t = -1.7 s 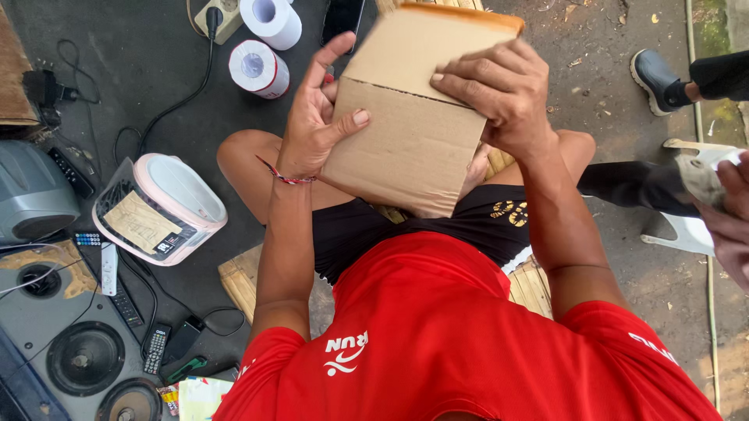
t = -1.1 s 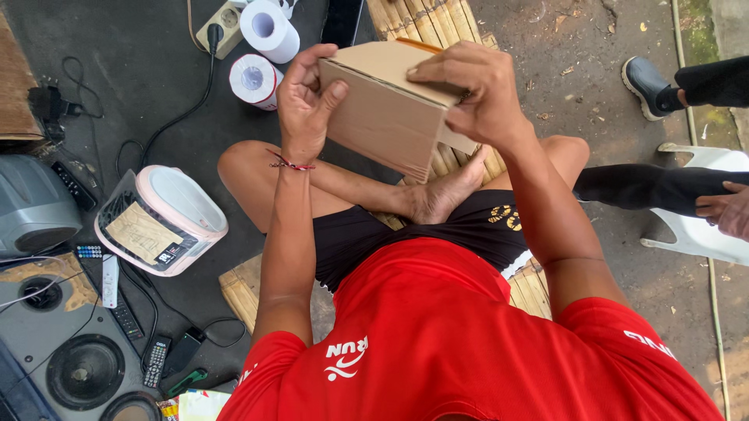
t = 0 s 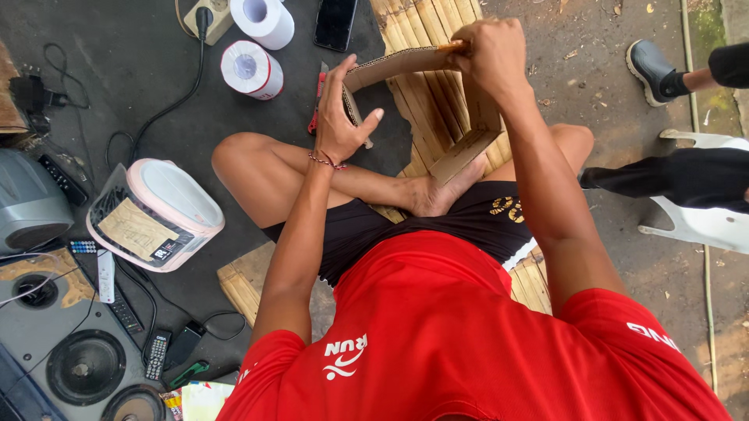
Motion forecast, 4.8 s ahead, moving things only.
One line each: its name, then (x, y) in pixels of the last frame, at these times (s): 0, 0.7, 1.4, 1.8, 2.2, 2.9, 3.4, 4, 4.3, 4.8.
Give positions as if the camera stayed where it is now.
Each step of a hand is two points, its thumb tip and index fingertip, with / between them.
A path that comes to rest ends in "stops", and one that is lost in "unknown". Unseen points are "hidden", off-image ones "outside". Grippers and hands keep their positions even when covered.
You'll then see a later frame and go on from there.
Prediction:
folded brown cardboard sleeve: (424, 103) (430, 115) (427, 105) (437, 95) (439, 93) (437, 83) (435, 75) (437, 70) stops
left hand: (381, 110)/(352, 54) (402, 174)/(388, 150) (372, 103)/(349, 74) (385, 109)/(366, 64) (394, 101)/(376, 61) (421, 106)/(408, 87) (423, 140)/(414, 84) (412, 126)/(391, 110) (409, 124)/(390, 100) (429, 115)/(410, 78)
right hand: (447, 57)/(453, 42) (465, 100)/(475, 87) (472, 93)/(474, 69) (487, 76)/(481, 57) (482, 110)/(488, 66) (460, 100)/(481, 58) (454, 89)/(466, 56) (426, 115)/(432, 107) (458, 83)/(474, 62) (484, 39)/(460, 29)

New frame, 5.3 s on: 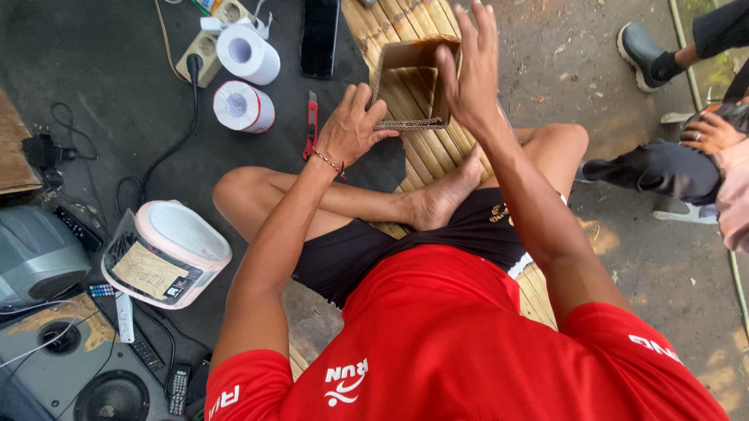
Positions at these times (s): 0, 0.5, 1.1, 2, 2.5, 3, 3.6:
folded brown cardboard sleeve: (414, 84) (411, 89) (398, 103) (397, 102) (380, 117) (362, 116) (399, 94)
left hand: (398, 135)/(376, 113) (403, 144)/(378, 124) (397, 155)/(362, 123) (403, 158)/(348, 82) (331, 141)/(327, 116) (328, 135)/(321, 115) (393, 149)/(379, 110)
right hand: (445, 47)/(462, 9) (403, 142)/(415, 133) (408, 148)/(416, 141) (397, 149)/(403, 140) (411, 156)/(409, 143) (403, 151)/(410, 145) (393, 140)/(399, 131)

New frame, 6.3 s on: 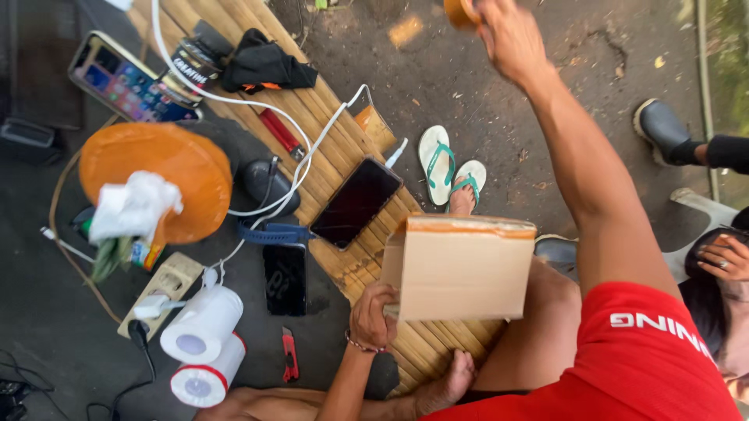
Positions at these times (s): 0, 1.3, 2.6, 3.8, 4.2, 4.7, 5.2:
folded brown cardboard sleeve: (460, 269) (373, 146) (374, 114) (520, 94) (447, 96) (433, 98) (446, 100)
orange tape dispenser with brown tape: (462, 12) (432, 111) (428, 101) (390, 110) (341, 155) (367, 173) (366, 156)
left hand: (395, 304)/(390, 296) (357, 196)/(349, 189) (369, 161)/(359, 153) (426, 139)/(415, 126) (354, 189)/(339, 168) (380, 198)/(378, 183) (376, 188)/(365, 181)
right hand: (483, 29)/(484, 12) (450, 126)/(444, 109) (374, 172)/(389, 161) (484, 130)/(493, 130) (422, 143)/(418, 133) (408, 142)/(404, 133) (422, 143)/(420, 132)

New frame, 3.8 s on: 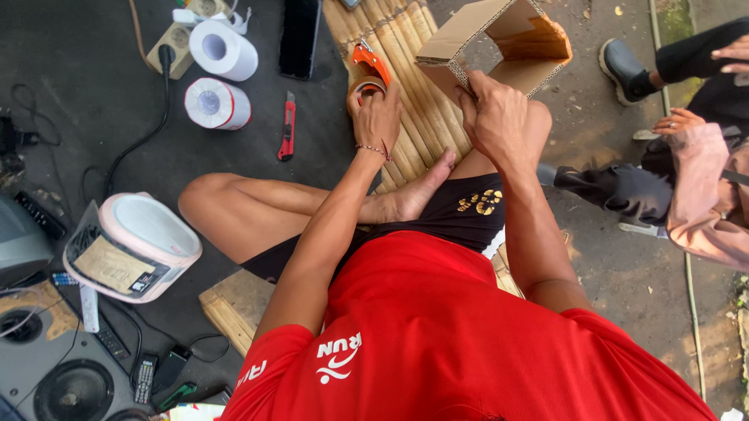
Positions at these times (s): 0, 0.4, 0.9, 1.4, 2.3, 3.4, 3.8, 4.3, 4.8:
folded brown cardboard sleeve: (494, 49) (422, 56) (408, 58) (421, 60) (416, 81) (415, 87) (380, 136) (362, 139) (367, 141)
orange tape dispenser with brown tape: (370, 77) (320, 122) (350, 144) (346, 124) (368, 162) (345, 162) (271, 121) (280, 175) (298, 173)
left hand: (408, 107)/(396, 93) (335, 157)/(319, 136) (364, 169)/(362, 155) (358, 158)/(348, 151) (360, 192)/(351, 172) (328, 170)/(329, 166) (276, 133)/(276, 129) (280, 178)/(278, 170) (304, 183)/(303, 172)
right hand: (459, 89)/(469, 88) (399, 106)/(396, 96) (386, 106)/(381, 96) (400, 107)/(397, 94) (396, 109)/(395, 98) (403, 139)/(404, 128) (395, 181)/(386, 181) (375, 192)/(377, 193) (377, 200)/(370, 193)

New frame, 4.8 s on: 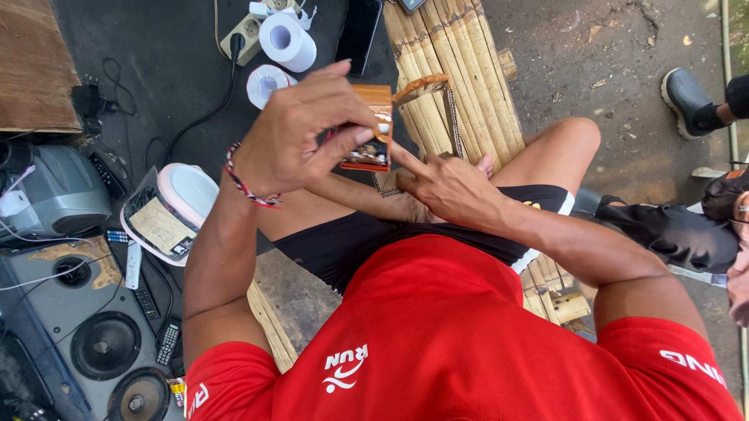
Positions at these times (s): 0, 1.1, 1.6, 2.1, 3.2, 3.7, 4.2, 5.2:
folded brown cardboard sleeve: (421, 126) (430, 86) (449, 82) (450, 53) (399, 23) (409, 25) (433, 35) (468, 51)
orange tape dispenser with brown tape: (366, 126) (374, 78) (391, 65) (319, 56) (363, 114) (366, 127) (367, 125) (397, 129)
left hand: (369, 138)/(370, 127) (243, 35)/(247, 22) unknown
right hand: (422, 186)/(416, 179) (422, 144)/(419, 136) (430, 127)/(438, 128) (431, 92)/(439, 89) (390, 79)/(388, 61) (384, 96)/(402, 78) (400, 99)/(404, 87) (443, 102)/(436, 73)

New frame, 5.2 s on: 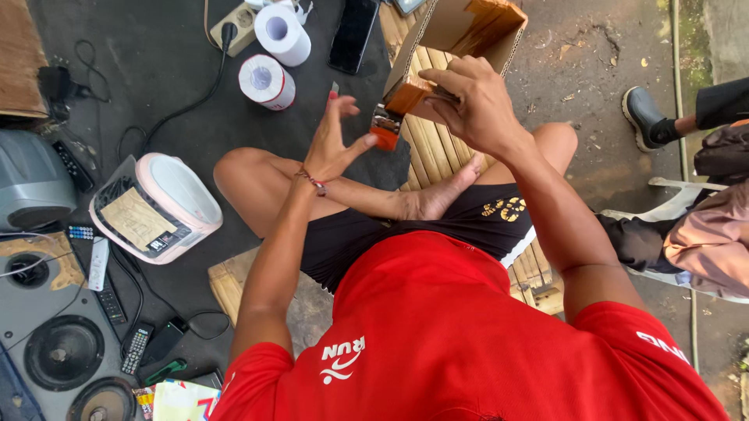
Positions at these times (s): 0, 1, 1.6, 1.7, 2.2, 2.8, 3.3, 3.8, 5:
folded brown cardboard sleeve: (456, 53) (439, 84) (478, 68) (475, 69) (473, 72) (428, 116) (410, 129) (415, 129) (418, 141)
orange tape dispenser with brown tape: (385, 129) (373, 131) (347, 120) (358, 109) (366, 126) (350, 116) stops
left hand: (376, 136)/(350, 97) (369, 149)/(357, 138) (346, 131)/(332, 113) (352, 125)/(337, 110) (359, 127)/(345, 109) (369, 130)/(389, 120) (376, 131)/(388, 118) (379, 134)/(397, 125) (416, 213)/(363, 97)
right hand: (431, 103)/(425, 74) (457, 83)/(448, 68) (508, 72)/(505, 51) (487, 91)/(489, 65) (486, 98)/(495, 68) (479, 122)/(475, 99) (464, 95)/(462, 107) (469, 88)/(472, 113) (447, 111)/(434, 128)

